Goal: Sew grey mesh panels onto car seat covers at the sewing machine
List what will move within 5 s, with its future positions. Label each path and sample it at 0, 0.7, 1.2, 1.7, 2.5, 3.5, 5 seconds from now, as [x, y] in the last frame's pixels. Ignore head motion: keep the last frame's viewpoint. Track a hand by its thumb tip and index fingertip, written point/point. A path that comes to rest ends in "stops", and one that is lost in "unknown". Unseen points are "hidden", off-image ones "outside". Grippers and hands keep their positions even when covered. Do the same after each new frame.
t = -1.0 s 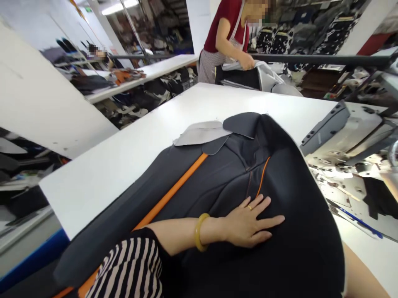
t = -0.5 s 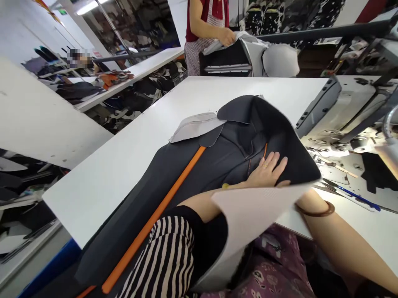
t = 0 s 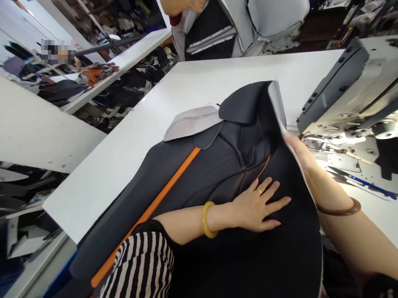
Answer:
black car seat cover with orange stripe and grey backing: [221, 190] [219, 186] [220, 184] [208, 199] [217, 193] [225, 190] [223, 191]
left hand: [280, 222]/[288, 196] [264, 171]/[273, 156] [265, 169]/[274, 157] [251, 123]/[268, 141] [264, 150]/[260, 152] [284, 146]/[273, 145] [277, 153]/[273, 148]
right hand: [273, 137]/[270, 137] [287, 132]/[263, 142] [286, 133]/[267, 141] [255, 154]/[269, 128] [272, 158]/[280, 157] [284, 153]/[282, 160] [279, 149]/[285, 156]

